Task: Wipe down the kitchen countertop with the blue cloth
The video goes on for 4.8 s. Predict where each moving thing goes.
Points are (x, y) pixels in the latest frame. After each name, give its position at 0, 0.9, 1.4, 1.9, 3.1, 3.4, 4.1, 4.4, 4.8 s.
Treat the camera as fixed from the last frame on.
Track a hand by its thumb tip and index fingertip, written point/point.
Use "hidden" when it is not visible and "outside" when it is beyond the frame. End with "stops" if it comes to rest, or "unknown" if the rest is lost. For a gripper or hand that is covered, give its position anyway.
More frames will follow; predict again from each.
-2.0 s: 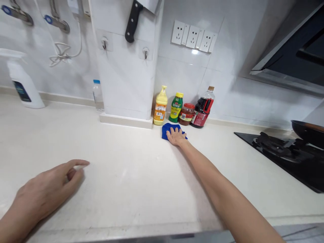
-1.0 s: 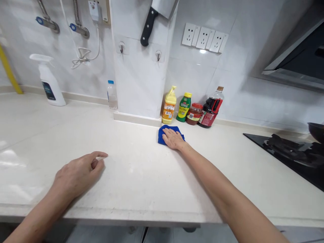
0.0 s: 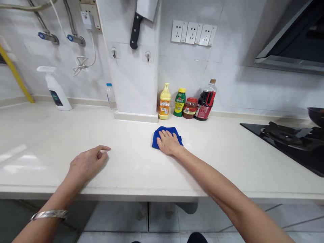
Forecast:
blue cloth: (166, 138) (174, 166) (176, 166) (152, 168) (226, 169) (219, 167) (153, 160) (144, 156) (154, 158)
right hand: (157, 138)/(160, 132) (165, 169)/(166, 156) (165, 171)/(158, 159) (136, 173)/(135, 160) (222, 174)/(207, 162) (214, 171)/(200, 160) (143, 166)/(135, 157) (131, 160)/(128, 152) (142, 162)/(138, 153)

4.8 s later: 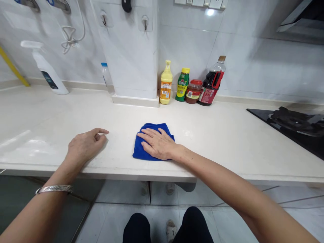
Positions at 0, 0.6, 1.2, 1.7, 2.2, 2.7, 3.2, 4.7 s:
blue cloth: (153, 141) (181, 150) (175, 148) (155, 134) (151, 131) (158, 130) (152, 131) (154, 130)
left hand: (104, 137)/(106, 134) (103, 137)/(106, 135) (105, 137)/(107, 134) (103, 138)/(108, 135) (103, 136)/(106, 135) (151, 122)/(154, 120) (148, 122)/(150, 120) (148, 118)/(147, 119)
right hand: (141, 145)/(137, 136) (171, 153)/(163, 143) (165, 149)/(159, 140) (145, 133)/(143, 126) (149, 125)/(146, 123) (170, 120)/(165, 119) (160, 124)/(161, 124) (166, 116)/(164, 115)

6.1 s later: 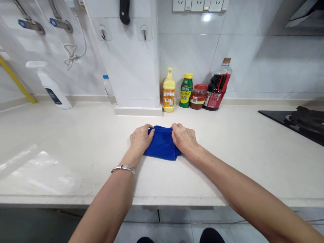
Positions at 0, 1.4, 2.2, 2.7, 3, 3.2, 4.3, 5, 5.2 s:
blue cloth: (162, 143) (160, 152) (155, 148) (156, 133) (156, 127) (156, 125) (168, 156) (172, 164) (158, 162)
left hand: (153, 129)/(152, 128) (170, 151)/(164, 138) (168, 146)/(160, 136) unknown
right hand: (174, 131)/(173, 131) (181, 130)/(178, 130) (179, 134)/(176, 130) (178, 134)/(175, 131) (178, 134)/(175, 130) (178, 134)/(175, 129) (179, 133)/(176, 131) stops

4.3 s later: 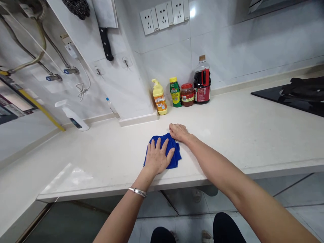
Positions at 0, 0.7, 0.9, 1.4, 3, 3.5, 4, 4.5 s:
blue cloth: (163, 151) (166, 157) (155, 157) (124, 161) (133, 163) (155, 162) (157, 146) (156, 136)
left hand: (174, 150)/(167, 140) (176, 157)/(171, 144) (163, 156)/(159, 145) (126, 162)/(129, 152) (144, 161)/(140, 151) (166, 160)/(162, 148) (165, 144)/(161, 136) (164, 132)/(159, 127)

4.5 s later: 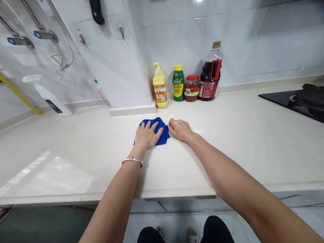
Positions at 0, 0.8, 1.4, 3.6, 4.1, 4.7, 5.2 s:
blue cloth: (152, 132) (151, 127) (152, 139) hidden hidden (53, 159) (111, 132)
left hand: (162, 129)/(157, 122) (161, 123)/(155, 119) (162, 137)/(155, 129) unknown

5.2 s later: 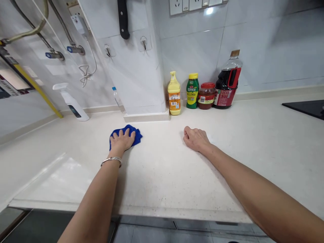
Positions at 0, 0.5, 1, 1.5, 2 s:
blue cloth: (126, 137) (153, 139) (170, 154) (177, 165) (177, 165)
left hand: (134, 132)/(127, 129) (163, 137)/(157, 130) (182, 154)/(175, 141) (190, 165)/(181, 149) (189, 157)/(184, 147)

